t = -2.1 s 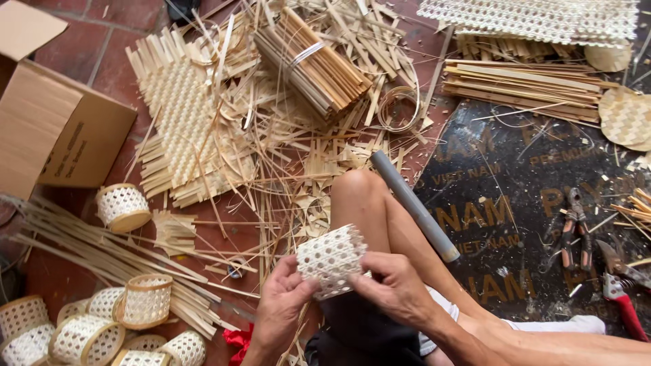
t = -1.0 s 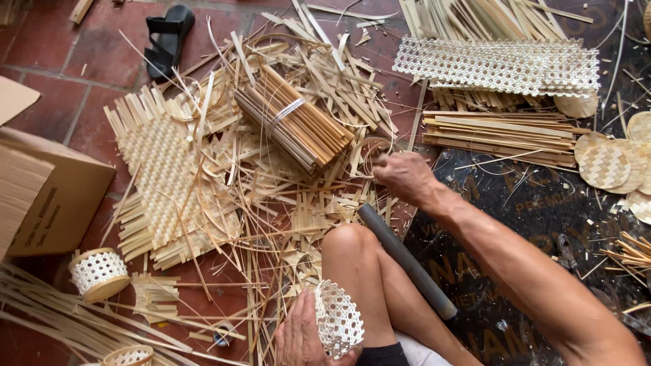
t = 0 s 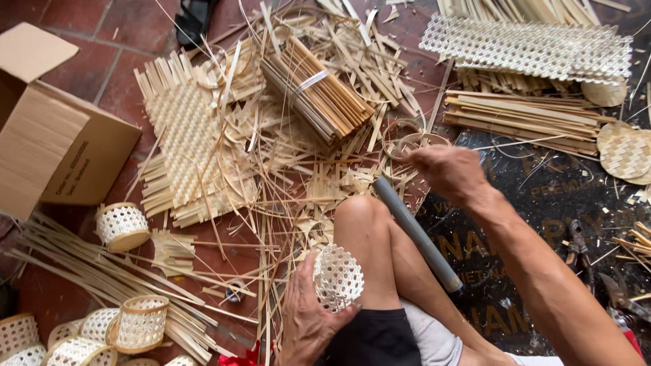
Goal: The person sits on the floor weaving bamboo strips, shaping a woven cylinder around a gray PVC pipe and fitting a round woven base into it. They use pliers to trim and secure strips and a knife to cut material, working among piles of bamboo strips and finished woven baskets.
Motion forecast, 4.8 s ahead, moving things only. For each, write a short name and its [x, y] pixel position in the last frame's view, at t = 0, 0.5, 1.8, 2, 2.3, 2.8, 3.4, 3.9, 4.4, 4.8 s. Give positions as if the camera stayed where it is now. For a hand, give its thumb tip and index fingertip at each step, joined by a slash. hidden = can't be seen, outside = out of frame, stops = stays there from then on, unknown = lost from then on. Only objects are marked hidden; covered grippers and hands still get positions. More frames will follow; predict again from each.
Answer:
white woven bamboo cylinder: [336, 278] [381, 294] [445, 314] [446, 311] [442, 313] [436, 310] [425, 312] [422, 319] [435, 324] [499, 301]
bamboo rim ring: [415, 148] [512, 269] [480, 344] [466, 324] [450, 315] [439, 331] [431, 315] [423, 319] [433, 321] [500, 290]
left hand: [363, 303]/[309, 250] [397, 342]/[359, 255] [443, 340]/[436, 280] [455, 330]/[443, 289] [460, 333]/[432, 294] [450, 328]/[422, 292] [447, 337]/[413, 300] [405, 293]/[409, 281] [427, 317]/[428, 281] [483, 282]/[493, 265]
right hand: [412, 159]/[410, 160] [551, 265]/[540, 260] [502, 326]/[501, 312] [493, 326]/[492, 309] [480, 315]/[478, 301] [476, 323]/[473, 307] [457, 312]/[460, 288] [448, 312]/[453, 292] [448, 303]/[450, 293] [521, 285]/[529, 281]

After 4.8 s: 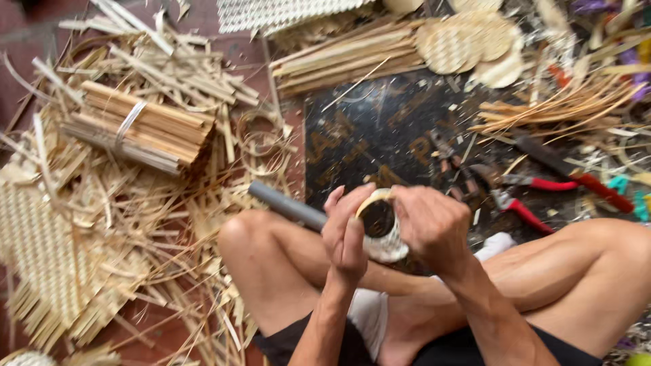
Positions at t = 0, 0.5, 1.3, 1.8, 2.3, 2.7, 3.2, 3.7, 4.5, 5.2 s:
white woven bamboo cylinder: [381, 226] [396, 180] [399, 185] [397, 185] [398, 185] [399, 186] [399, 183] [404, 187] [392, 162] [391, 172]
bamboo rim ring: [378, 216] [395, 176] [398, 184] [395, 186] [397, 187] [398, 187] [399, 185] [404, 189] hidden hidden
left hand: [356, 218]/[366, 195] [370, 160]/[386, 156] [375, 162]/[388, 154] [367, 174]/[366, 161] [380, 196]/[376, 179] [384, 189]/[363, 168] [378, 166]/[380, 171] [383, 164]/[382, 171] [394, 190]/[390, 188] [346, 186]/[345, 178]
right hand: [394, 199]/[396, 193] [406, 156]/[409, 151] [404, 155]/[404, 160] [442, 162]/[435, 162] [417, 189]/[415, 169] [415, 180]/[427, 156] [404, 161]/[412, 163] [399, 162]/[408, 156] [440, 185]/[438, 182] [257, 157]/[258, 156]

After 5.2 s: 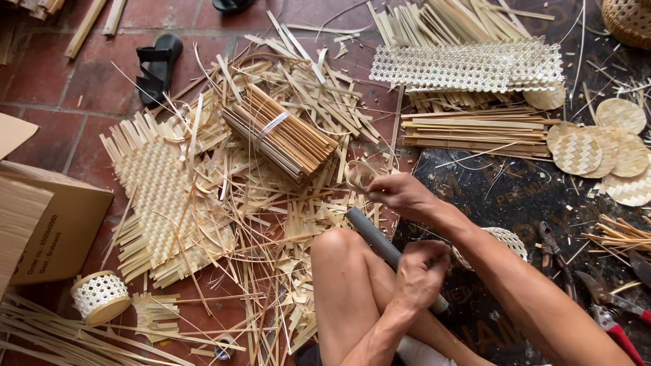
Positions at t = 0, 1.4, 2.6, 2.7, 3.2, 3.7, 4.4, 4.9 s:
white woven bamboo cylinder: [496, 247] [496, 247] [496, 247] [496, 247] [502, 271] [511, 275] [517, 281] [529, 284]
bamboo rim ring: [362, 177] [593, 321] [546, 296] [543, 293] [530, 286] [534, 284] [526, 286] [525, 285]
left hand: [445, 256]/[446, 248] [495, 293]/[503, 277] [481, 277]/[457, 247] [478, 270]/[463, 246] [476, 257]/[470, 252] [481, 241]/[490, 237] [480, 241]/[488, 238] [468, 238]/[464, 222]
right hand: [369, 199]/[368, 198] [583, 274]/[540, 272] [533, 269]/[536, 252] [529, 262]/[532, 248] [522, 255]/[523, 251] [523, 255]/[520, 251] [523, 255]/[511, 257] [514, 301]/[503, 290]

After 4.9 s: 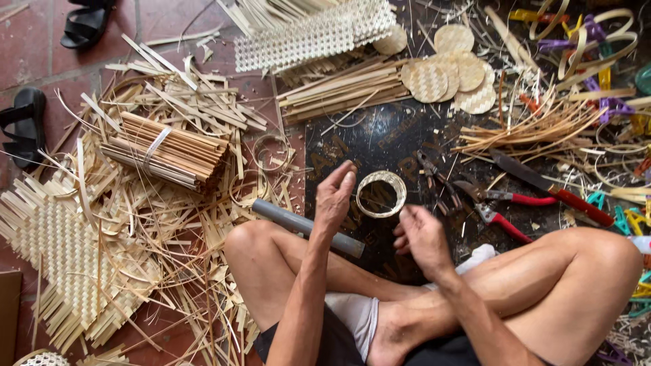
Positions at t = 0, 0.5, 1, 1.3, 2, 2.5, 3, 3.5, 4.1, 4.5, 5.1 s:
left hand: [353, 174]/[350, 163] [350, 177]/[348, 173] [365, 199]/[362, 192] [365, 198]/[365, 192] [365, 178]/[362, 169] [360, 177]/[366, 174] [363, 178]/[366, 174] [376, 174]/[368, 177] stops
right hand: [404, 211]/[399, 208] [398, 187]/[417, 169] [407, 191]/[406, 189] [405, 194]/[404, 193] [389, 180]/[392, 164] [400, 178]/[392, 175] [395, 179]/[396, 176] [396, 175]/[395, 175] [385, 170]/[381, 171] [383, 170]/[378, 167] [389, 212]/[387, 203]

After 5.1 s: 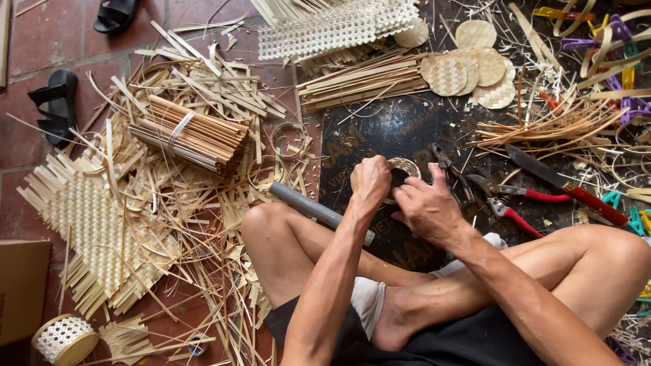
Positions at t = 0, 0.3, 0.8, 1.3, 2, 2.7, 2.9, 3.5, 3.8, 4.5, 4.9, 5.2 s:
white woven bamboo cylinder: [400, 178] [400, 179] [400, 182] [400, 190] [397, 204] [424, 202] [408, 201] [401, 204] [403, 206] [407, 203] [406, 197] [402, 199]
bamboo rim ring: hidden hidden hidden [399, 164] [396, 181] [441, 196] [426, 198] [420, 205] [421, 207] [424, 204] hidden hidden
bamboo rim ring: [399, 180] [398, 182] [398, 183] [396, 198] [393, 214] [399, 209] [382, 203] [376, 204] [378, 206] [380, 201] hidden hidden
left hand: [386, 164]/[383, 171] [391, 164]/[382, 173] [390, 165]/[381, 174] [376, 188]/[381, 166] [378, 201]/[382, 183] [388, 214]/[384, 197] [400, 213]/[400, 205] [391, 217]/[391, 214] [387, 216]/[394, 208] [391, 214]/[395, 203] [409, 225]/[412, 212] [371, 205]/[369, 201]
right hand: [402, 201]/[400, 192] [395, 201]/[400, 202] [393, 206]/[397, 209] [417, 200]/[417, 173] [403, 215]/[398, 196] [427, 203]/[428, 193] [415, 208]/[418, 196] [418, 218]/[411, 206] [421, 215]/[417, 205] [421, 217]/[422, 204] [440, 200]/[436, 193] [427, 194]/[424, 193]

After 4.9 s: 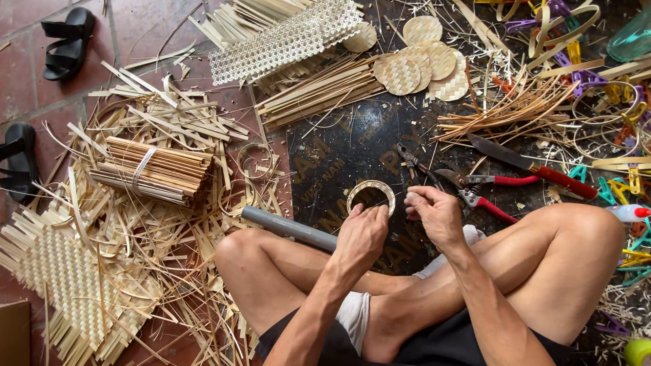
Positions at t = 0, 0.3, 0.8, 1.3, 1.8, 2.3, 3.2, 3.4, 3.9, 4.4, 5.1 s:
red-handled pruning shears: [478, 190] [478, 190] [478, 190] [478, 190] [478, 190] [478, 190] [478, 185] [477, 193] [419, 235] [394, 277] [465, 169]
thin bamboo strip: hidden hidden hidden hidden hidden [575, 25] [292, 243] [302, 248] [298, 255] [301, 258] [300, 252]
left hand: [384, 227]/[385, 213] [345, 212]/[343, 208] [351, 211]/[352, 208] [334, 219]/[334, 213] [315, 220]/[318, 215] [318, 218]/[320, 214] [311, 258]/[315, 248] [327, 249]/[334, 240] [341, 261]/[345, 256] [347, 267]/[347, 261] [316, 276]/[321, 265]
right hand: [412, 196]/[409, 190] [399, 193]/[396, 191] [395, 195]/[393, 197] [407, 196]/[405, 197] [496, 89]/[493, 97] [530, 37]/[519, 45] [462, 197]/[476, 177] [482, 209]/[491, 181] [425, 246]/[414, 215] [417, 284]/[394, 249] [464, 185]/[485, 157]

